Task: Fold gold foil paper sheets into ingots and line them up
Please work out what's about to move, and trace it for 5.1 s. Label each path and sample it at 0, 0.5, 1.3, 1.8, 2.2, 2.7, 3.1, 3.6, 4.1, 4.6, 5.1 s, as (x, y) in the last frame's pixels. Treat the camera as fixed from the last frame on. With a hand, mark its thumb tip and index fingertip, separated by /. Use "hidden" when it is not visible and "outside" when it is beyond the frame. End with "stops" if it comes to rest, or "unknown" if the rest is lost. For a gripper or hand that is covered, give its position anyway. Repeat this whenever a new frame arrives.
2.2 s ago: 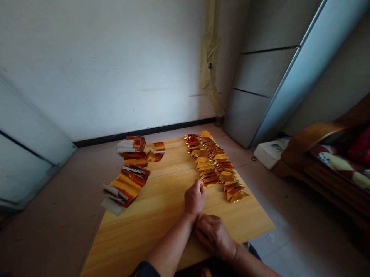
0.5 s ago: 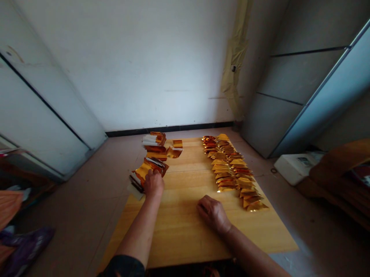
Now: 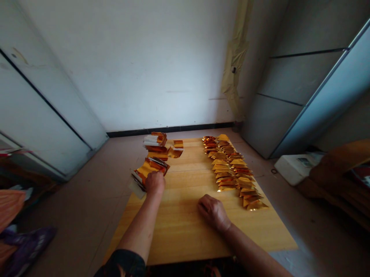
gold foil paper sheet with white back: hidden hidden hidden hidden (155, 167) (179, 163) (181, 171) (180, 184) (185, 186) (186, 180) (186, 181)
left hand: (159, 176)/(160, 177) (158, 177)/(159, 179) (159, 178)/(161, 179) (159, 176)/(161, 175) (161, 172)/(159, 176) (175, 174)/(179, 171) (179, 177)/(180, 174) (170, 186)/(168, 175) (174, 195)/(180, 191) (180, 182)/(177, 171) (178, 182)/(178, 172)
right hand: (200, 204)/(200, 209) (200, 204)/(201, 210) (217, 210)/(218, 216) (216, 211)/(216, 217) (217, 212)/(217, 218) (203, 185)/(201, 180) (195, 172)/(188, 173) (190, 179)/(187, 170) (185, 177)/(183, 173) (192, 179)/(190, 173) (192, 176)/(191, 168)

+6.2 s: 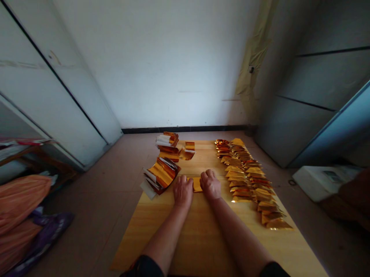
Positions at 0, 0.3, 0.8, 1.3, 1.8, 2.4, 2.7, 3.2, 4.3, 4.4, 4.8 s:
left hand: (190, 183)/(190, 184) (191, 186)/(192, 184) (191, 191)/(192, 182) (192, 193)/(192, 182) (191, 184)/(191, 182) (190, 179)/(190, 183) (189, 180)/(191, 179) (189, 179)/(189, 174) (192, 182)/(189, 182) (192, 183)/(189, 182) (189, 181)/(190, 180)
right hand: (202, 178)/(202, 179) (200, 186)/(201, 186) (203, 189)/(202, 186) (206, 189)/(203, 189) (203, 186)/(201, 186) (203, 180)/(202, 180) (204, 178)/(203, 179) (205, 178)/(204, 178) (198, 183)/(203, 182) (198, 183)/(203, 181) (207, 183)/(205, 179)

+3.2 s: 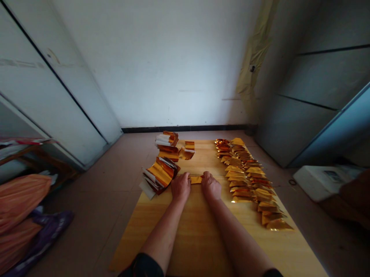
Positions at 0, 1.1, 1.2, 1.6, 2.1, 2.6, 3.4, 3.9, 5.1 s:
left hand: (188, 179)/(189, 174) (192, 182)/(189, 181) (191, 183)/(189, 182) (188, 181)/(189, 180) (188, 182)/(189, 179) (190, 184)/(191, 178) (191, 187)/(192, 186) (190, 188)/(194, 187) (189, 184)/(190, 183)
right hand: (205, 177)/(204, 178) (198, 183)/(203, 182) (198, 183)/(203, 181) (207, 183)/(204, 179) (207, 182)/(205, 177) (206, 179)/(205, 178) (206, 188)/(202, 185) (203, 187)/(202, 187) (205, 183)/(206, 185)

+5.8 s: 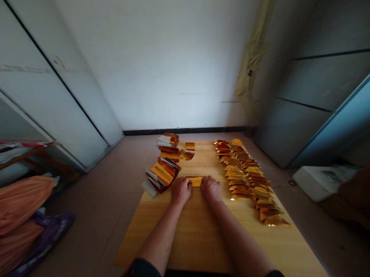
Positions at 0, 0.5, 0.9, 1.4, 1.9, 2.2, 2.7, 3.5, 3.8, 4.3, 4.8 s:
left hand: (189, 184)/(190, 184) (189, 186)/(190, 184) (185, 186)/(191, 185) (190, 185)/(191, 184) (188, 187)/(191, 185) (188, 187)/(191, 182) (188, 189)/(190, 191) (188, 189)/(190, 183) (186, 190)/(191, 188) (189, 198)/(193, 191) (192, 190)/(191, 191)
right hand: (204, 182)/(203, 183) (204, 185)/(204, 183) (210, 184)/(205, 182) (200, 185)/(204, 181) (207, 185)/(205, 183) (207, 186)/(204, 183) (206, 187)/(205, 189) (208, 189)/(203, 184) (209, 188)/(203, 187) (208, 191)/(203, 192) (204, 186)/(204, 182)

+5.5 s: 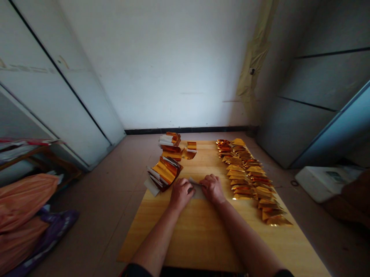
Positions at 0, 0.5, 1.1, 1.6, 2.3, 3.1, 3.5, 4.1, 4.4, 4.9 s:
left hand: (193, 190)/(193, 190) (192, 189)/(196, 188) (194, 200)/(196, 190) (193, 198)/(196, 190) (193, 196)/(196, 190) (195, 191)/(195, 190) (196, 195)/(196, 190) (195, 195)/(197, 190) (198, 191)/(195, 191) (197, 195)/(196, 191)
right hand: (203, 186)/(199, 185) (201, 189)/(198, 188) (205, 200)/(202, 192) (204, 199)/(202, 192) (204, 198)/(202, 193) (204, 193)/(204, 193) (203, 191)/(203, 191) (203, 191)/(203, 191) (203, 191)/(203, 191) (208, 188)/(203, 189)

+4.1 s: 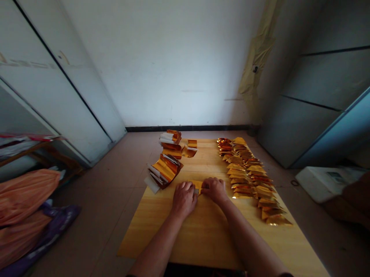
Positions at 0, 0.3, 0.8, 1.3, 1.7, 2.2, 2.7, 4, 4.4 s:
left hand: (195, 193)/(197, 189) (198, 189)/(195, 189) (197, 193)/(196, 189) (195, 186)/(199, 183) (196, 188)/(199, 183) (195, 187)/(197, 185) (196, 198)/(198, 190) (191, 194)/(196, 194) (191, 195)/(195, 193)

